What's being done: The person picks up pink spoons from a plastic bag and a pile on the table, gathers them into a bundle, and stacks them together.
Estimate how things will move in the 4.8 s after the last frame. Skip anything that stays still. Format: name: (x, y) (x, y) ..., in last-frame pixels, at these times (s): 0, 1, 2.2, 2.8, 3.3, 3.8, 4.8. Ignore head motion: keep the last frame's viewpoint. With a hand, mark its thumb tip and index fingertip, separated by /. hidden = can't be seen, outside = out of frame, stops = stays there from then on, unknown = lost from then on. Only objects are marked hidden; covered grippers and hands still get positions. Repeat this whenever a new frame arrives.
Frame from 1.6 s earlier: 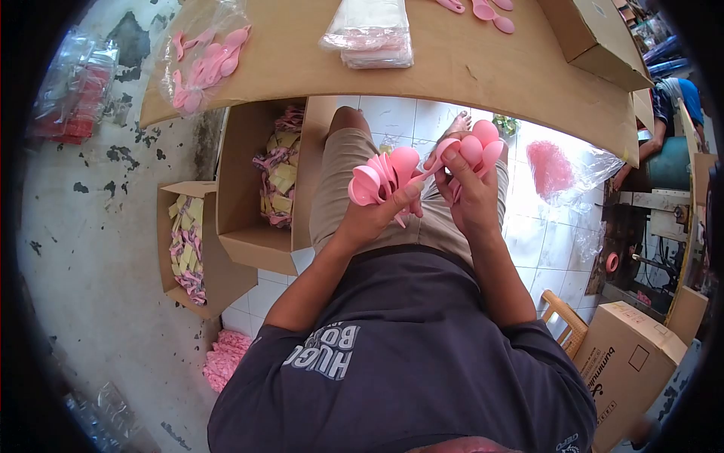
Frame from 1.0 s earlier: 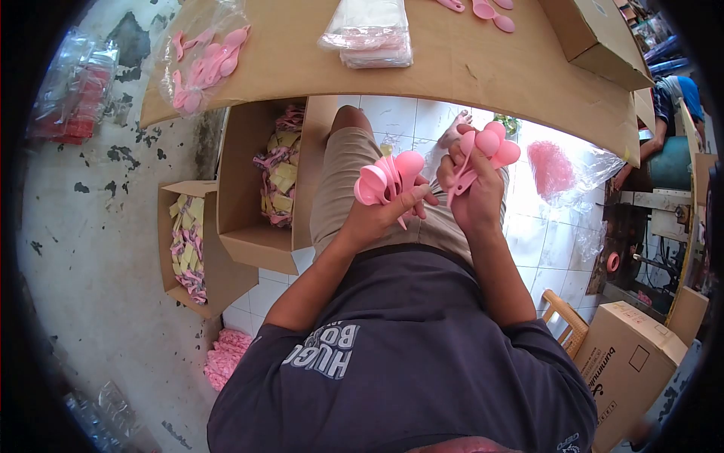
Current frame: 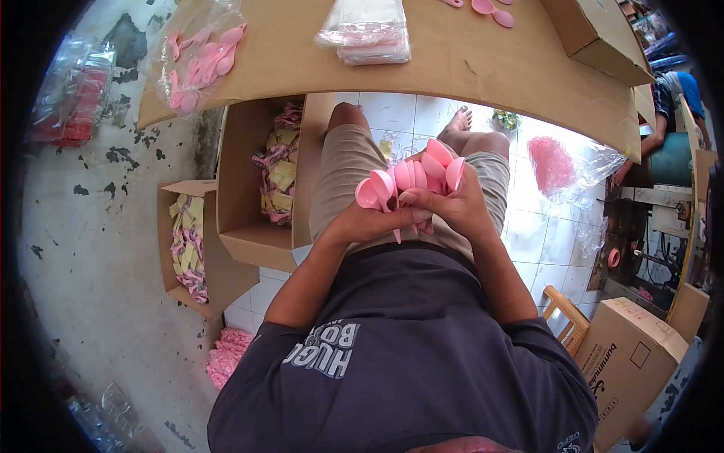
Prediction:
bundle of pink plastic spoons: (412, 178) (413, 183) (407, 218) (426, 214) (447, 198) (497, 107) hidden
left hand: (424, 212)/(429, 203) (422, 218)/(429, 212) (417, 250)/(426, 215) (428, 256)/(438, 213) (403, 219)/(407, 193) (378, 164)/(376, 158) (332, 158)/(335, 156)
right hand: (402, 197)/(415, 170) (403, 197)/(407, 171) (388, 246)/(393, 198) (401, 233)/(404, 203) (420, 214)/(420, 181) (459, 138)/(458, 89) outside

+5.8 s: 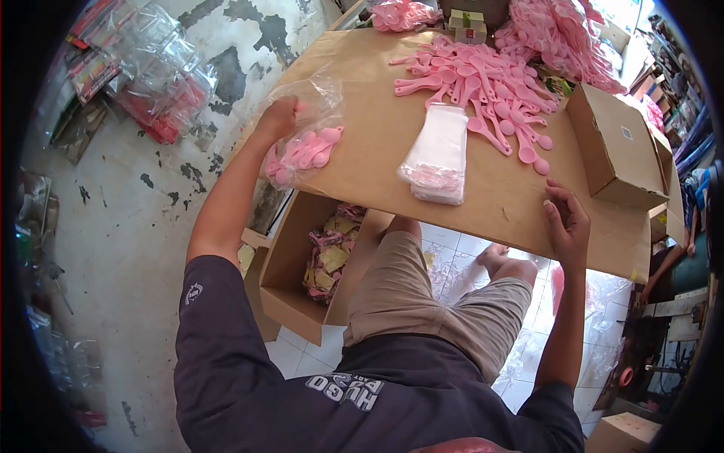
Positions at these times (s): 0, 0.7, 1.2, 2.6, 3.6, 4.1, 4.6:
bunch of pink measuring spoons: (303, 152) (303, 152) (303, 152) (316, 143) (320, 136) (309, 131) (298, 118)
left hand: (295, 105)/(294, 103) (285, 119)/(276, 113) (283, 114)/(283, 118) (321, 142)/(298, 118) (323, 148)/(312, 120) (309, 143)/(299, 123) (306, 128)/(288, 109)
right hand: (549, 201)/(550, 188) (549, 202)/(549, 196) (549, 203)/(547, 197) (548, 205)/(548, 203) stops

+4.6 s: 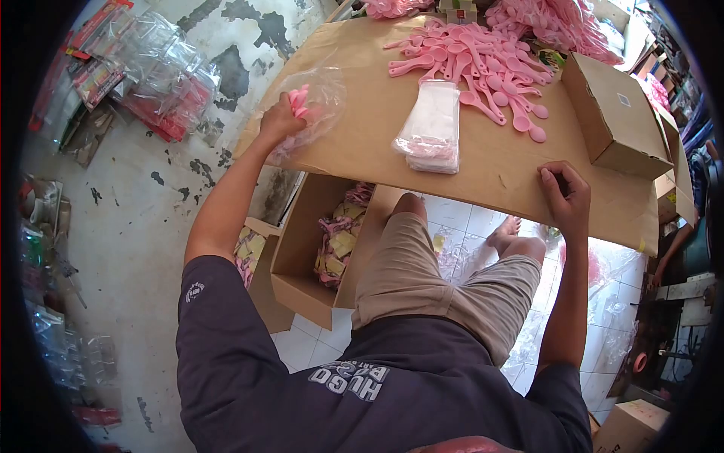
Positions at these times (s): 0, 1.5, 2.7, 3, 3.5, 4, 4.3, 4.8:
bunch of pink measuring spoons: (297, 104) (234, 91) (435, 300) (429, 313) (427, 309) (425, 285) stops
left hand: (306, 114)/(288, 97) (238, 76)/(229, 72) (452, 316)/(460, 309) (440, 321)/(456, 309) (436, 321)/(450, 311) (441, 291)/(445, 272) (442, 295)/(446, 273) (442, 289)/(443, 267)
right hand: (546, 169)/(546, 170) (545, 169)/(546, 170) (439, 275)/(416, 253) (419, 295)/(410, 280) (447, 269)/(420, 261) (431, 278)/(438, 254) (436, 276)/(437, 261) (446, 276)/(445, 268)

